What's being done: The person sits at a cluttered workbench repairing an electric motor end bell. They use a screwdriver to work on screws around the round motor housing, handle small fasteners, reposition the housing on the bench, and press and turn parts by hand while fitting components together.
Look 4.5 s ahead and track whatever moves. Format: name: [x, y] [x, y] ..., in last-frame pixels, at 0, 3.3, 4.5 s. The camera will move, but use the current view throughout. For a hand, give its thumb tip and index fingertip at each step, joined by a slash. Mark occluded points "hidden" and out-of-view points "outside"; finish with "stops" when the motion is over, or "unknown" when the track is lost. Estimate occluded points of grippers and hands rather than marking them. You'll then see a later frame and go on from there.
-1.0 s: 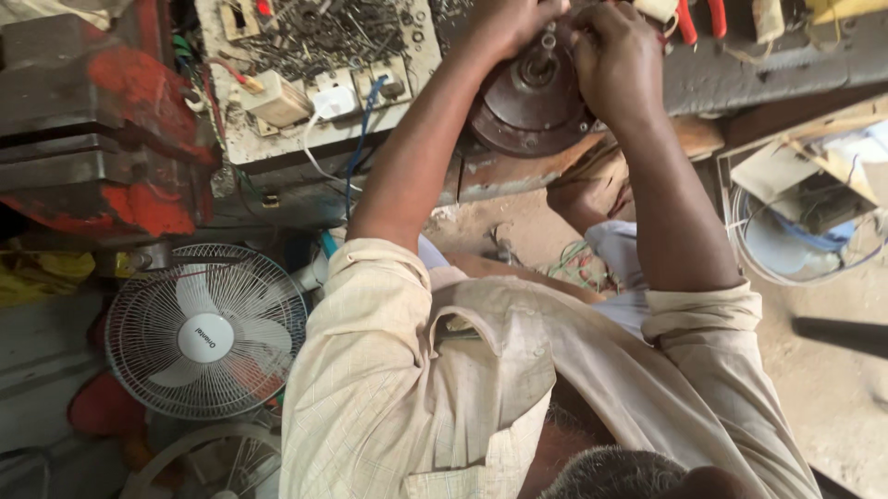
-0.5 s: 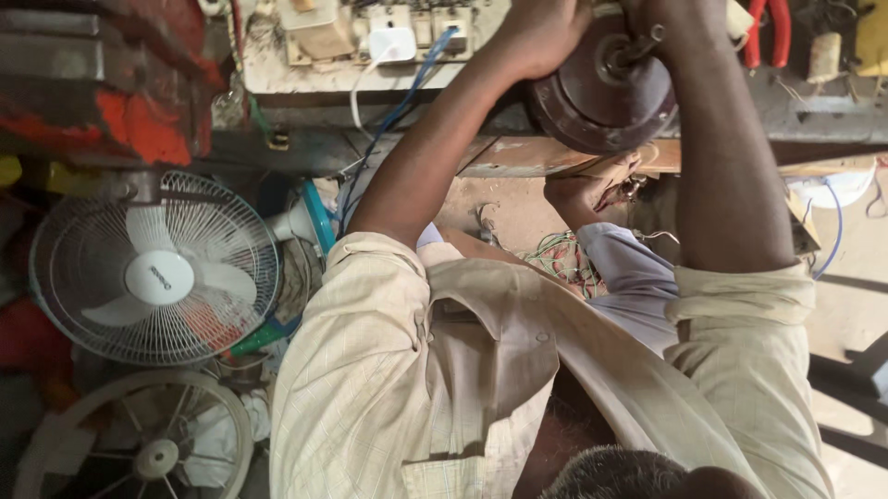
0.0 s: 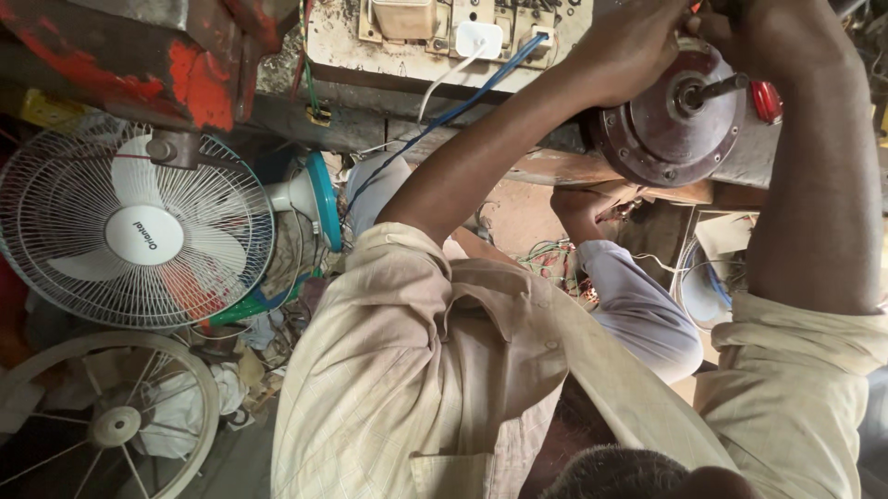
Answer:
round maroon motor housing: [672, 108] [630, 113] [648, 107]
small orange-handled screwdriver: [695, 8] [672, 4] [672, 4]
left hand: [670, 37]/[691, 6] [621, 46]/[643, 2] [505, 255]/[512, 254]
right hand: [698, 25]/[719, 11] [689, 40]/[693, 35] [537, 280]/[536, 268]

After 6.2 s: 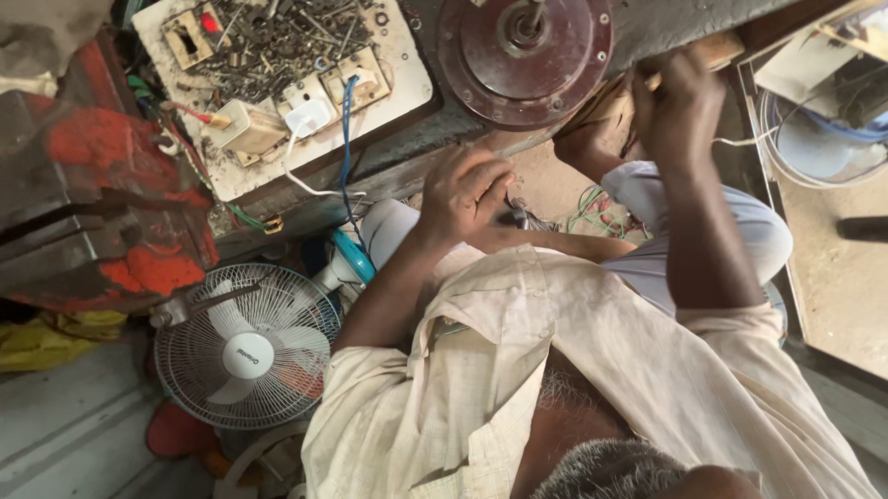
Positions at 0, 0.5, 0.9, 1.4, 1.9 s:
round maroon motor housing: [524, 44] [527, 33] [534, 33] [531, 38] [541, 27]
left hand: [509, 177]/[504, 163] [514, 99]/[478, 30] [523, 95]/[486, 31] [508, 104]/[473, 32] outside
right hand: [639, 79]/[644, 73] outside outside [660, 84]/[669, 62] [618, 102]/[626, 81]

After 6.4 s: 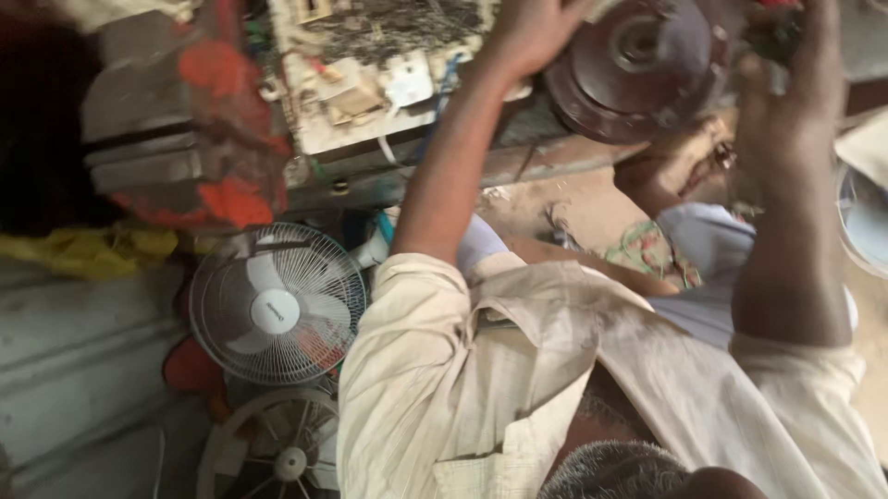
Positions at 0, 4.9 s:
green-handled screwdriver: [774, 36] [681, 195]
right hand: [753, 73]/[792, 19] [649, 181]/[660, 175]

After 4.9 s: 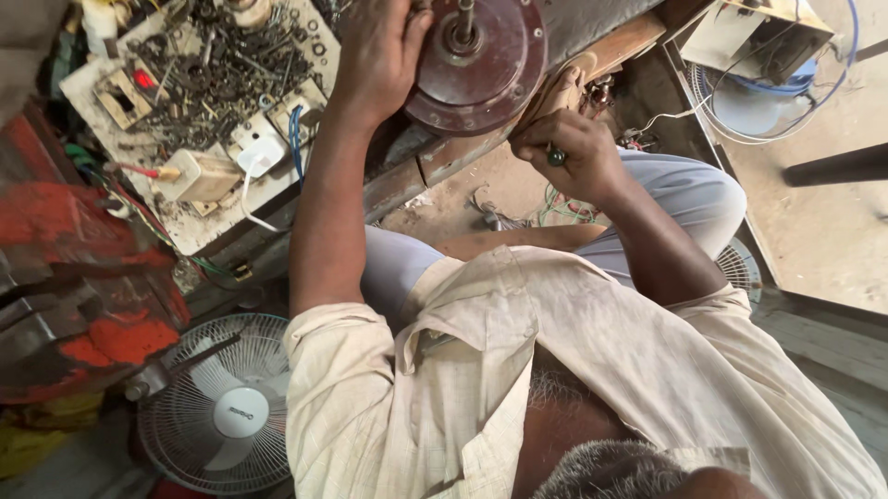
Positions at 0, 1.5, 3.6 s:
green-handled screwdriver: [555, 154] [514, 212] hidden
left hand: [428, 10]/outside [487, 198]/[500, 202] [452, 159]/[433, 131]
right hand: [524, 151]/[530, 143] [508, 221]/[503, 193] outside

